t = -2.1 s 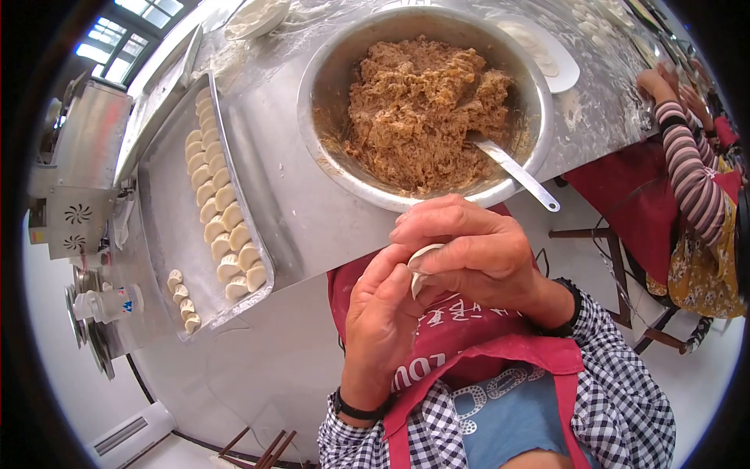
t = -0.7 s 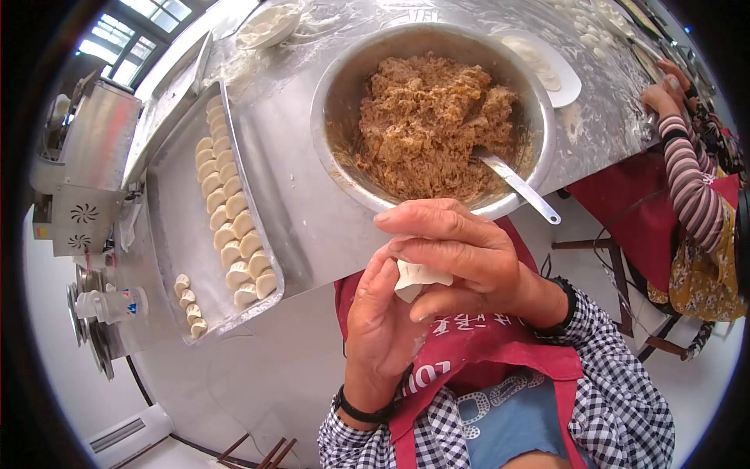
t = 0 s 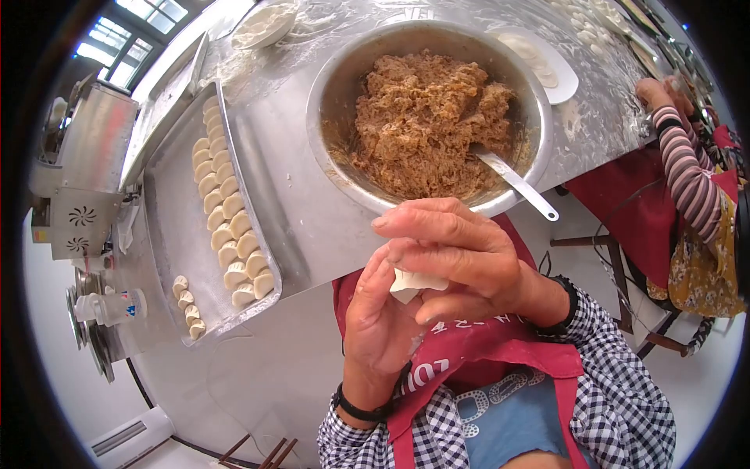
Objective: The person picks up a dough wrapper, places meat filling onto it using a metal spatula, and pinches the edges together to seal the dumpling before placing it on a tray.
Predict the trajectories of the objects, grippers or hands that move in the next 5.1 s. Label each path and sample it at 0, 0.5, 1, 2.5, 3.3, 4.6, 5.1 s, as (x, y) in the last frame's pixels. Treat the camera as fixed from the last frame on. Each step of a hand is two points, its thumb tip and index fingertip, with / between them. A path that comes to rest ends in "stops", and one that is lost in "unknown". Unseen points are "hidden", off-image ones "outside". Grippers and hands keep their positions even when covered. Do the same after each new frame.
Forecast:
pleated white dumpling: (415, 281) (412, 281) (418, 275) (431, 291) (429, 287) (431, 274) (422, 270)
left hand: (379, 260)/(407, 231) (383, 264)/(409, 234) (381, 264)/(416, 237) (388, 260)/(438, 238) (395, 262)/(450, 245) (376, 260)/(433, 237) (372, 254)/(425, 231)
right hand: (417, 320)/(400, 256) (415, 308)/(406, 264) (420, 290)/(412, 265) (425, 290)/(428, 277) (432, 293)/(434, 279) (434, 295)/(434, 282) (419, 290)/(421, 267)

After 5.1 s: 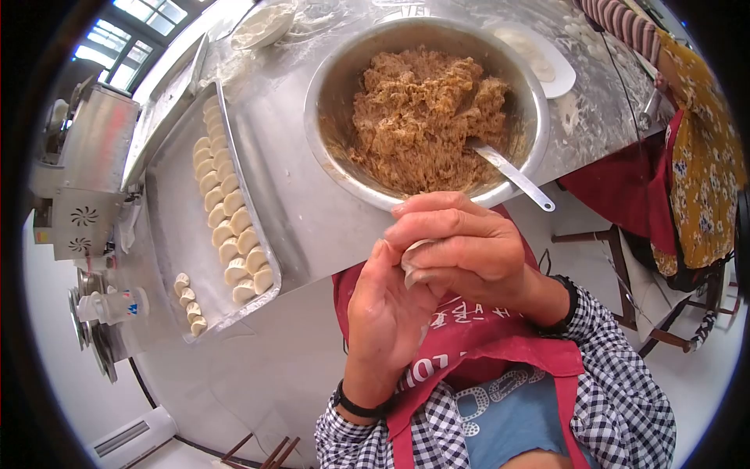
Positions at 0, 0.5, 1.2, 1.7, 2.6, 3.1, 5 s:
pleated white dumpling: (417, 259) (407, 269) (396, 274) (249, 275) (190, 141) (203, 137) (200, 132)
left hand: (367, 244)/(420, 221) (358, 250)/(399, 221) (355, 250)/(404, 221) (244, 286)/(238, 253) (188, 138)/(187, 135) (198, 135)/(199, 129) (249, 320)/(255, 304)
right hand: (415, 280)/(416, 256) (399, 281)/(399, 249) (407, 286)/(401, 255) (418, 310)/(408, 290) (473, 261)/(465, 245) (466, 251)/(457, 230) (527, 35)/(525, 31)

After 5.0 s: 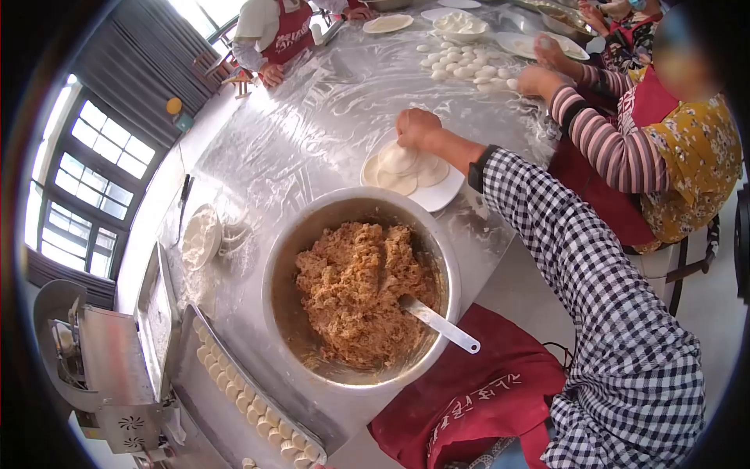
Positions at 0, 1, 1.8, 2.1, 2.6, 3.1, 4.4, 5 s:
round dough wrapper: (401, 156) (390, 151) (362, 409) (381, 414) (398, 420) (396, 417) (386, 410) (381, 411)
flat metal spatula: (441, 325) (441, 325) (441, 325) (431, 320) (431, 296) (440, 312) (415, 407) (410, 400)
left hand: outside outside/(337, 459) (340, 418)/(350, 384) (369, 418)/(370, 391) (393, 418)/(388, 404) (390, 418)/(383, 401) (354, 416)/(369, 393) (350, 418)/(363, 395)
right hand: (404, 136)/(401, 131) (387, 144)/(382, 129) (459, 298)/(435, 298) (452, 347)/(441, 345) (431, 317)/(424, 311) (437, 325)/(431, 320) (450, 419)/(443, 417) (448, 414)/(438, 409)

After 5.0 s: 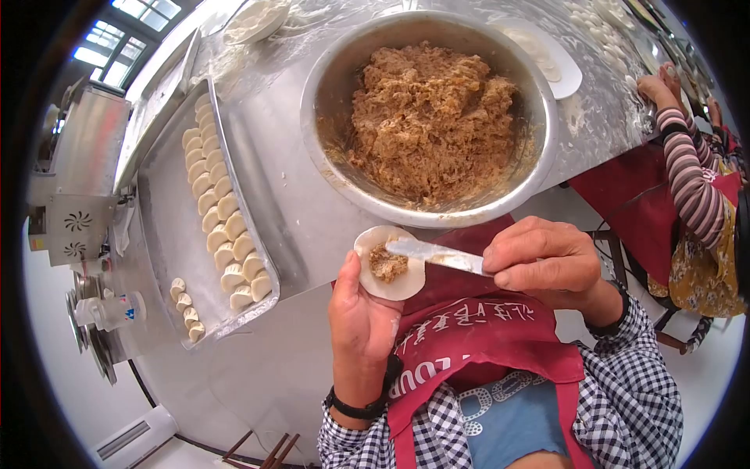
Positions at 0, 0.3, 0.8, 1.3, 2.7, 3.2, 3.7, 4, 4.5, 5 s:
round dough wrapper: (389, 263) (388, 263) (387, 260) (393, 258) (393, 260) (390, 262) (388, 270) (388, 277) (395, 290) (411, 288)
flat metal spatula: (448, 257) (441, 275) (489, 190) (490, 191) (444, 256) (427, 271) (504, 168) (504, 178) (514, 185) (514, 185)
left hand: (345, 254)/(375, 231) (346, 256)/(375, 233) (344, 253)/(370, 232) (352, 249)/(377, 226) (350, 253)/(379, 229) (347, 255)/(375, 232) (353, 261)/(374, 236) (359, 266)/(375, 239) (358, 281)/(386, 249) (432, 302)/(419, 251)
right hand: (506, 292)/(504, 275) (494, 306)/(489, 297) (515, 195)/(509, 183) (513, 190)/(507, 182) (494, 282)/(495, 271) (479, 300)/(479, 293) (526, 195)/(529, 179) (527, 245)/(534, 210) (436, 302)/(434, 293) (426, 286)/(434, 278)

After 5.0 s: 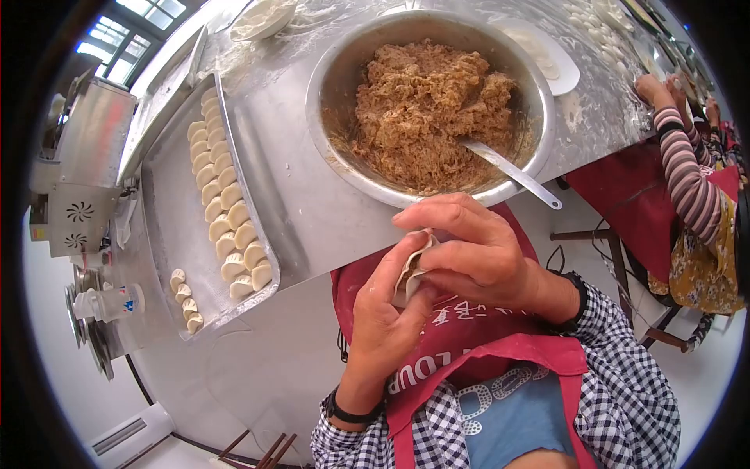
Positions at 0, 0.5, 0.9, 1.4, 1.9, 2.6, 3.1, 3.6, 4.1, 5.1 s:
round dough wrapper: (412, 270) (398, 270) (399, 270) (398, 270) (400, 269) (397, 271) (401, 271) stops
left hand: (433, 286)/(421, 234) (413, 281)/(400, 242) (408, 284)/(389, 244) (418, 271)/(399, 238) (419, 277)/(385, 227) (402, 283)/(386, 239) (421, 286)/(391, 235) (419, 291)/(388, 246) (428, 290)/(397, 245) (416, 279)/(389, 238)
right hand: (427, 267)/(435, 258) (439, 241)/(444, 227) (430, 271)/(435, 247) (422, 267)/(434, 246) (418, 265)/(425, 225) (407, 278)/(425, 246) (425, 274)/(435, 256) (426, 283)/(442, 261) (425, 280)/(440, 270) (419, 281)/(434, 257)

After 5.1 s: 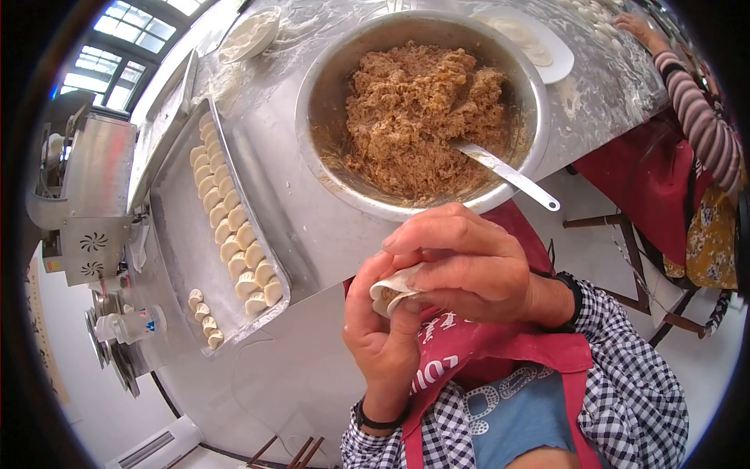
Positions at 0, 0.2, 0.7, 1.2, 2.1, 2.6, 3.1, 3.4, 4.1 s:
left hand: (410, 295)/(383, 254) (422, 293)/(397, 254) (422, 295)/(402, 250) (418, 290)/(402, 249) (421, 285)/(395, 245) (421, 284)/(402, 241) (414, 282)/(396, 243) (417, 285)/(396, 244) (415, 278)/(394, 242)
right hand: (411, 298)/(421, 275) (416, 295)/(425, 276) (418, 301)/(426, 280) (415, 291)/(417, 275) (411, 289)/(417, 265) (414, 291)/(419, 274) (410, 285)/(415, 267) stops

